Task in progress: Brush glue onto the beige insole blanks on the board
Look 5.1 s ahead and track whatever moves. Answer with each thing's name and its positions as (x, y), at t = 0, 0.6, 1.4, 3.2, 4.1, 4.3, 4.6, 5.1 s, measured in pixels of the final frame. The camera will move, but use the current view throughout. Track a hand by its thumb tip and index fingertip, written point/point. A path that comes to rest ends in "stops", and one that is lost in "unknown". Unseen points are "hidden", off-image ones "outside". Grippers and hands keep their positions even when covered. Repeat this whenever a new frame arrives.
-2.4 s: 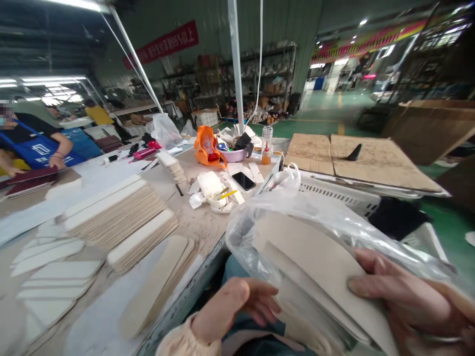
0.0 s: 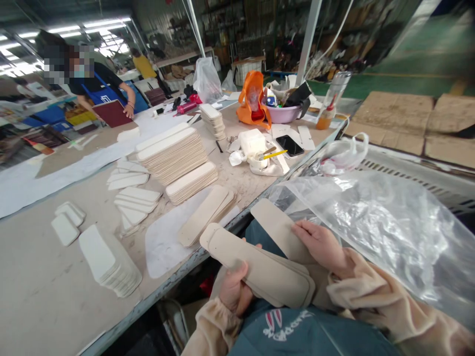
bunch of beige insole blanks: (261, 265) (260, 276) (273, 257) (259, 252) (290, 250) (289, 252) (287, 256) (285, 254)
left hand: (246, 260)/(243, 243) (244, 280)/(240, 266) (246, 274)/(246, 263) unknown
right hand: (293, 227)/(294, 237) (302, 271)/(296, 269) (293, 243)/(280, 232) (271, 261)/(261, 232) (298, 241)/(284, 213) (293, 241)/(281, 216) (288, 247)/(277, 222) (287, 245)/(278, 223)

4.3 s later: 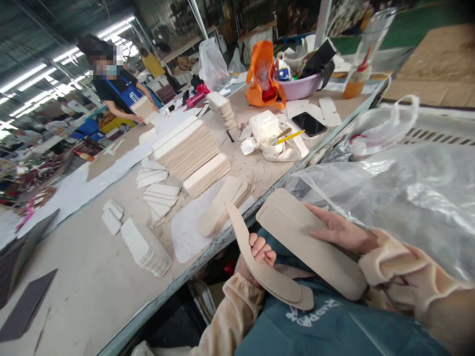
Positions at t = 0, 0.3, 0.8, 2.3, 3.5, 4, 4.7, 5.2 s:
bunch of beige insole blanks: (308, 242) (305, 246) (304, 243) (266, 226) (284, 229) (297, 231) (271, 234) (244, 236)
left hand: (252, 237)/(252, 246) (247, 232)/(252, 237) (203, 213)/(200, 205) (273, 230)/(275, 217) (268, 228)/(271, 217) (267, 228)/(276, 221) (264, 236)/(268, 223) (222, 249)/(211, 238)
right hand: (312, 231)/(299, 204) (307, 237)/(294, 211) (306, 235)/(295, 212) (280, 254)/(276, 220) (299, 221)/(294, 218) (321, 215)/(314, 210) (300, 245)/(289, 217) (284, 231)/(275, 231)

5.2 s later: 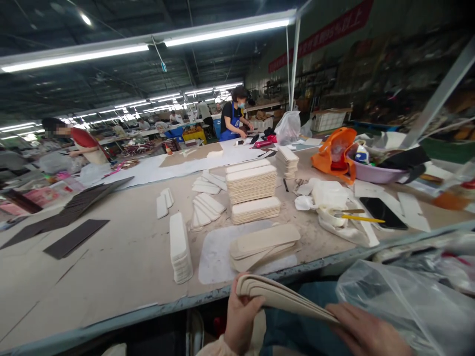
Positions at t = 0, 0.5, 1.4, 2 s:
bunch of beige insole blanks: (286, 298) (290, 257) (272, 241) (267, 252)
left hand: (261, 297)/(249, 276) (270, 272)/(267, 266) (254, 242)/(251, 242) (256, 265)/(241, 238)
right hand: (338, 325)/(325, 315) (323, 251)/(312, 251) (296, 221)/(297, 222) (288, 227)/(291, 227)

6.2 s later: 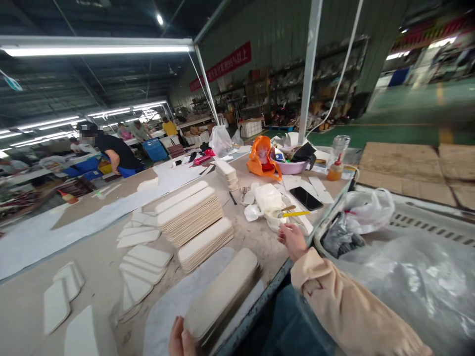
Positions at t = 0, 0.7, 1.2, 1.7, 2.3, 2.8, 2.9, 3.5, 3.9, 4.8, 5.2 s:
yellow-handled glue brush: (293, 214) (294, 205) (293, 206) (262, 236) (209, 287) (208, 293) (208, 293) (238, 263) (257, 245) (215, 302) (242, 266)
right hand: (279, 223)/(280, 225) (288, 204)/(293, 207) (288, 206)/(292, 208) unknown

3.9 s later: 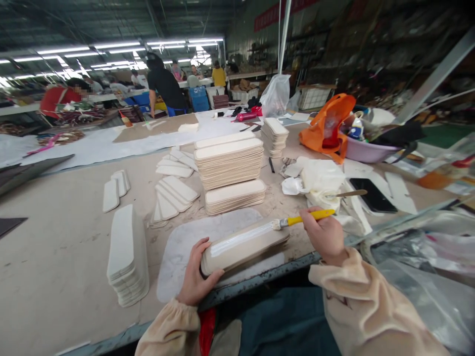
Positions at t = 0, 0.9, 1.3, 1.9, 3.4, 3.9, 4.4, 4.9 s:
yellow-handled glue brush: (304, 218) (240, 249) (279, 230) (314, 220) hidden (330, 210) (333, 216) (313, 216)
white rounded insole pad: (121, 239) (121, 239) (121, 239) (121, 239) (121, 239) (120, 235) (92, 251) (269, 241)
left hand: (220, 269)/(212, 245) (223, 272)/(212, 245) (220, 269)/(211, 245) (219, 268)/(211, 244) (142, 251)/(127, 253) (131, 252)/(126, 262) (83, 253)/(88, 251) (209, 247)/(213, 245)
right hand: (304, 210)/(303, 217) (238, 242)/(239, 248) (276, 223)/(276, 232) (314, 213)/(311, 218) unknown

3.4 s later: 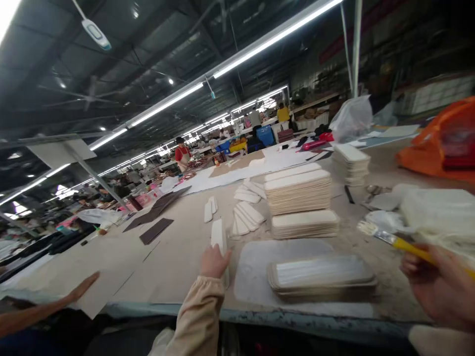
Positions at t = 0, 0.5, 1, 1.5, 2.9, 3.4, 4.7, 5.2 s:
yellow-handled glue brush: hidden (429, 250) (435, 259) (394, 251) (370, 256) (370, 257) (387, 249) (391, 251)
white rounded insole pad: (217, 237) (216, 235) (209, 238) (323, 257) (312, 266) (312, 267) (346, 291) (365, 297)
single beige insole blank: (321, 270) (321, 270) (321, 270) (321, 270) (321, 270) (321, 270) (341, 292) (360, 298)
left hand: (227, 250)/(218, 249) (220, 249)/(216, 256) (205, 239)/(205, 239) (275, 252)/(278, 254) (278, 265)/(276, 261) (277, 264)/(277, 261) (334, 287)/(329, 291) (350, 318)/(361, 320)

